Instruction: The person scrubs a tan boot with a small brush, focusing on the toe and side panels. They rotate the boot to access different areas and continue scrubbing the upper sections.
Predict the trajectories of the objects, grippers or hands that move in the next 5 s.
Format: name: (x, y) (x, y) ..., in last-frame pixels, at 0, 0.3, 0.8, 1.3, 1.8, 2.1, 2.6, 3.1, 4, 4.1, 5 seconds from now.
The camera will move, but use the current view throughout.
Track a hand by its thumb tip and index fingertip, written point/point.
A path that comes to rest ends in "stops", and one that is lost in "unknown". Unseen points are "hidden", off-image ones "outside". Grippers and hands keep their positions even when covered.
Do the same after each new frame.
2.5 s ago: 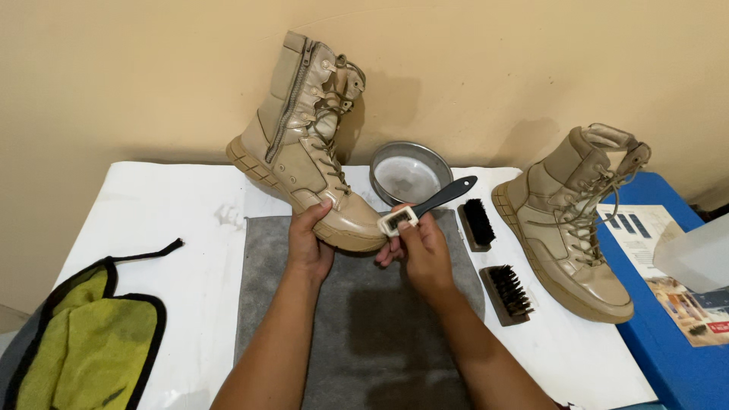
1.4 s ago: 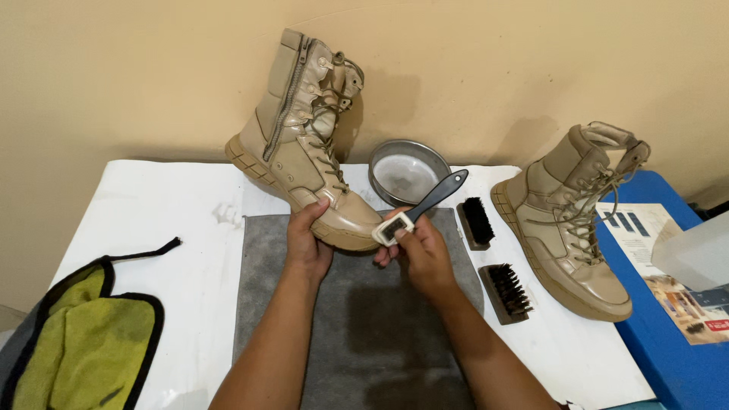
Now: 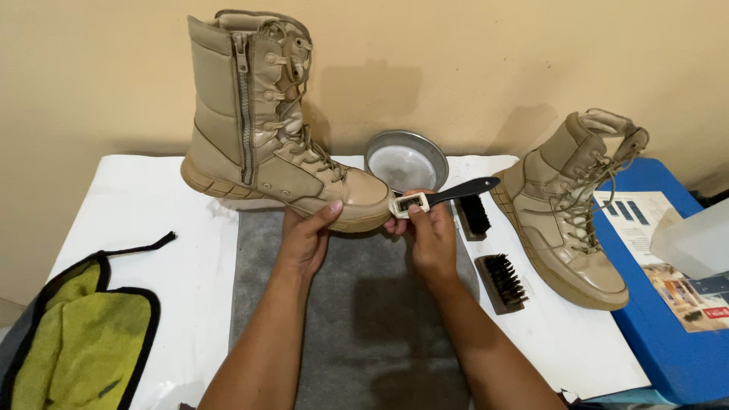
tan lace-up boot: (271, 142) (265, 145) (264, 146) (289, 169) (272, 180) (267, 177) stops
small black-handled brush with white head: (441, 197) (444, 195) (477, 204) (467, 210) (450, 208) (453, 208) (450, 204) (441, 240) (440, 236) (438, 242) (428, 247)
left hand: (344, 203)/(310, 171) (345, 201)/(311, 171) (346, 196)/(313, 172) (353, 207)/(334, 212) (391, 273)/(365, 208) (356, 249)/(372, 196) (359, 240)/(369, 200) (358, 242)/(367, 200) stops
right hand: (415, 204)/(407, 195) (419, 202)/(412, 194) (448, 198)/(447, 184) (440, 207)/(440, 193) (422, 208)/(423, 194) (425, 208)/(424, 195) (416, 202)/(416, 194) (402, 237)/(411, 224) (401, 231)/(402, 220) (400, 236)/(402, 228) (388, 248)/(390, 237)

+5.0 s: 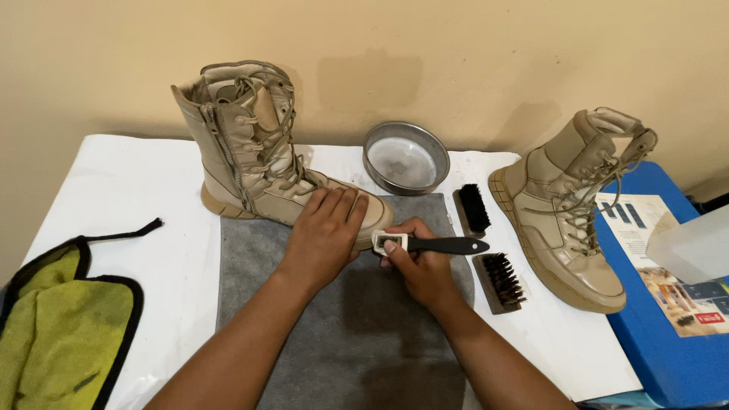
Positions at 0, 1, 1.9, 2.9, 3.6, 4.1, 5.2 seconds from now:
small black-handled brush with white head: (427, 244) (438, 235) (441, 236) (440, 228) (441, 227) (441, 227) (435, 233)
right hand: (386, 243)/(388, 233) (398, 228)/(398, 221) (405, 226)/(404, 218) (404, 220)/(402, 214) (407, 218)/(405, 213) (408, 216)/(406, 213) (399, 227)/(397, 222)

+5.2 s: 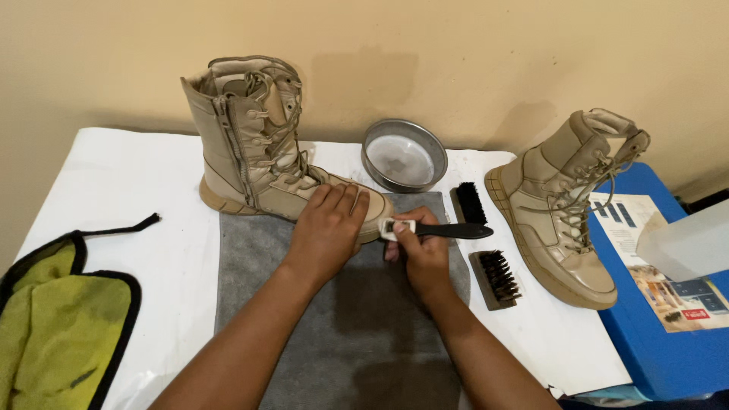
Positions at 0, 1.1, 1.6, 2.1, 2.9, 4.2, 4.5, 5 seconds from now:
right hand: (398, 224)/(396, 219) (405, 217)/(401, 212) (394, 225)/(392, 219) (403, 213)/(400, 208) (409, 211)/(409, 206) (403, 217)/(400, 212) (402, 222)/(401, 216) (405, 216)/(402, 212)

